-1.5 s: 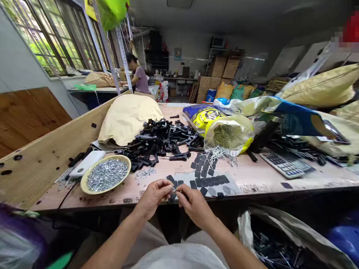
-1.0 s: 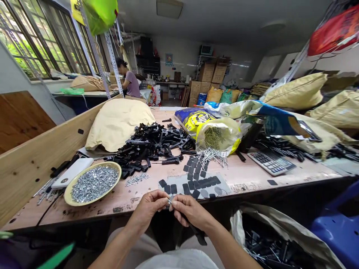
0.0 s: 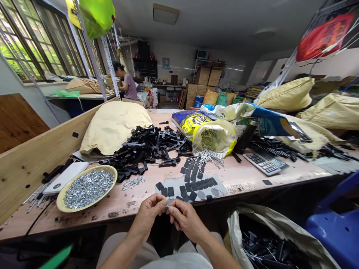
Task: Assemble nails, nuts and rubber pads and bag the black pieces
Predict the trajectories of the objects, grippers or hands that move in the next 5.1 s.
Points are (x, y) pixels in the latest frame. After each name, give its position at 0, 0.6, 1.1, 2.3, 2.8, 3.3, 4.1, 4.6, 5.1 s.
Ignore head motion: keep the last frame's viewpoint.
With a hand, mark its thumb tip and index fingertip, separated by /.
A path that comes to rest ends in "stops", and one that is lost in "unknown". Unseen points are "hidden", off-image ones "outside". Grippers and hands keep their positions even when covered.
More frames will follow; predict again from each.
black plastic piece with nail: (171, 209) (186, 197) (181, 202) (180, 202) (215, 182) (176, 213) hidden hidden hidden
black plastic piece with nail: (168, 164) (168, 164) (168, 164) (168, 164) (168, 164) (168, 164) (164, 165) (162, 169) (160, 189)
left hand: (170, 200)/(168, 204) (177, 191)/(176, 200) (178, 194)/(174, 205) (178, 193)/(177, 196) (152, 189)/(150, 182) (127, 198)/(131, 193) (132, 193)/(133, 195) (141, 187)/(139, 190) (157, 187)/(155, 191)
right hand: (168, 207)/(168, 217) (188, 197)/(189, 201) (181, 199)/(182, 208) (179, 199)/(182, 208) (210, 189)/(207, 190) (179, 212)/(182, 217) (163, 174)/(161, 174) (161, 169)/(161, 171) (160, 192)/(160, 197)

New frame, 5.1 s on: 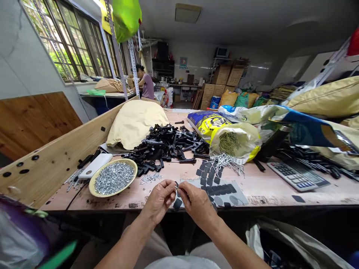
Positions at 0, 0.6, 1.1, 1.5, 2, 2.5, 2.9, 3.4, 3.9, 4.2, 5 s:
black plastic piece with nail: (179, 188) (186, 201) (185, 204) (230, 189) (183, 204) hidden hidden hidden hidden hidden hidden
black plastic piece with nail: (187, 161) (187, 161) (187, 161) (187, 161) (187, 161) (187, 161) (186, 161) (180, 171) (173, 192) (177, 203) (237, 188)
left hand: (177, 185)/(173, 189) (186, 198)/(181, 201) (185, 204)/(181, 203) (174, 195)/(170, 182) (146, 188)/(146, 183) (150, 184)/(152, 185) (153, 186)/(154, 188) (159, 183)/(158, 185) (169, 188)/(166, 191) (175, 196)/(173, 198) (164, 189)/(159, 181)
right hand: (179, 190)/(178, 195) (183, 198)/(184, 207) (184, 206)/(183, 212) (230, 193)/(228, 194) (182, 206)/(184, 210) unknown

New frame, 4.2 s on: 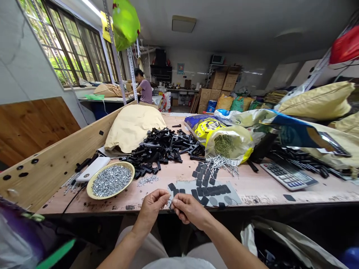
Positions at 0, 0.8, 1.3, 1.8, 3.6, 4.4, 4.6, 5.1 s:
black plastic piece with nail: (173, 203) (231, 188) (190, 213) outside hidden hidden hidden hidden
bunch of black plastic pieces: hidden hidden hidden hidden hidden (176, 163) (177, 169) (183, 165)
left hand: (171, 196)/(169, 198) (160, 189)/(156, 182) (151, 190)/(146, 182) (168, 191)/(163, 180) (173, 179)/(173, 174) (173, 171)/(172, 167) (174, 170)/(172, 164) (178, 168)/(176, 162)
right hand: (170, 198)/(173, 208) (230, 192)/(227, 194) (192, 212)/(194, 215) outside (266, 210)/(272, 205) (179, 168)/(176, 164) (183, 171)/(180, 168) (189, 161)/(191, 154)

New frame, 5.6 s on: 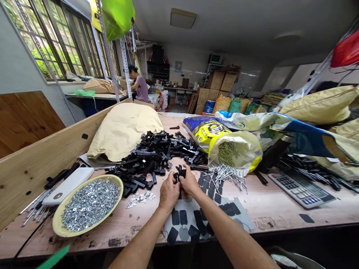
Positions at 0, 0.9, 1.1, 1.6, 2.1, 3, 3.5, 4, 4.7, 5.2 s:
bunch of black plastic pieces: (179, 176) (173, 180) (169, 179) (170, 180) (180, 182) (184, 187) (179, 183) (182, 188) (185, 192) hidden
silver nail: hidden hidden hidden hidden hidden hidden (212, 177) (204, 171) (191, 183) hidden
left hand: (176, 183)/(174, 172) (182, 183)/(177, 174) (178, 179)/(177, 177) (173, 174)/(174, 173) (186, 188)/(178, 171) (192, 199)/(187, 178) (188, 191)/(182, 180) (189, 196)/(186, 183) (191, 200)/(189, 185) unknown
right hand: (181, 177)/(183, 165) (186, 169)/(184, 166) (200, 168)/(196, 168) (185, 165)/(187, 162) (185, 187)/(182, 179) (191, 197)/(185, 177) (212, 180)/(213, 180) (207, 169)/(208, 167) (197, 180)/(199, 171) (204, 174)/(201, 167)

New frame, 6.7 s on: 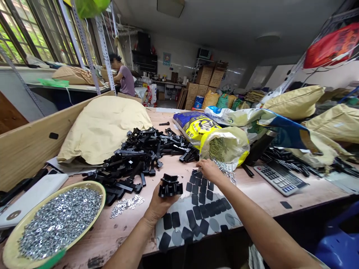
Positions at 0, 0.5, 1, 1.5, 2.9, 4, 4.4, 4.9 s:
bunch of black plastic pieces: (170, 187) (169, 185) (169, 185) (161, 181) (169, 192) (164, 179) (173, 183) (178, 192)
silver nail: hidden (201, 158) (177, 180) hidden hidden hidden hidden hidden
silver nail: hidden hidden hidden hidden hidden (216, 166) (185, 176) hidden
left hand: (182, 196)/(177, 184) (180, 192)/(174, 181) (180, 192)/(173, 182) (177, 189)/(170, 180) (178, 195)/(174, 189) (177, 187)/(169, 179) (180, 192)/(174, 180) (188, 198)/(184, 185)
right hand: (200, 167)/(197, 167) (202, 157)/(201, 156) (183, 178)/(180, 173) (194, 169)/(191, 164) (179, 193)/(174, 190) (218, 169)/(215, 168) (195, 177)/(190, 178) (180, 192)/(174, 192)

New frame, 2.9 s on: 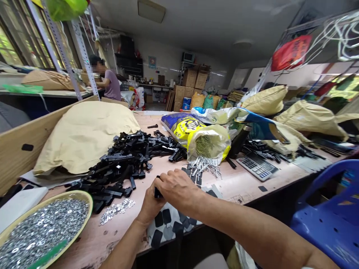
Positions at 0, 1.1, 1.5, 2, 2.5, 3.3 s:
bunch of black plastic pieces: (159, 191) (154, 180) (162, 184) (166, 190) (168, 174) (173, 185)
silver nail: hidden (203, 163) (172, 174) hidden hidden hidden
left hand: (168, 194)/(164, 189) (166, 186)/(159, 180) (170, 190)/(164, 180) (176, 195)/(173, 184) (182, 186)/(176, 174) (189, 201)/(183, 178)
right hand: (167, 191)/(162, 188) (204, 166)/(202, 165) (181, 174)/(176, 175) (168, 189)/(162, 190) (182, 177)/(178, 160) (180, 173)/(179, 162)

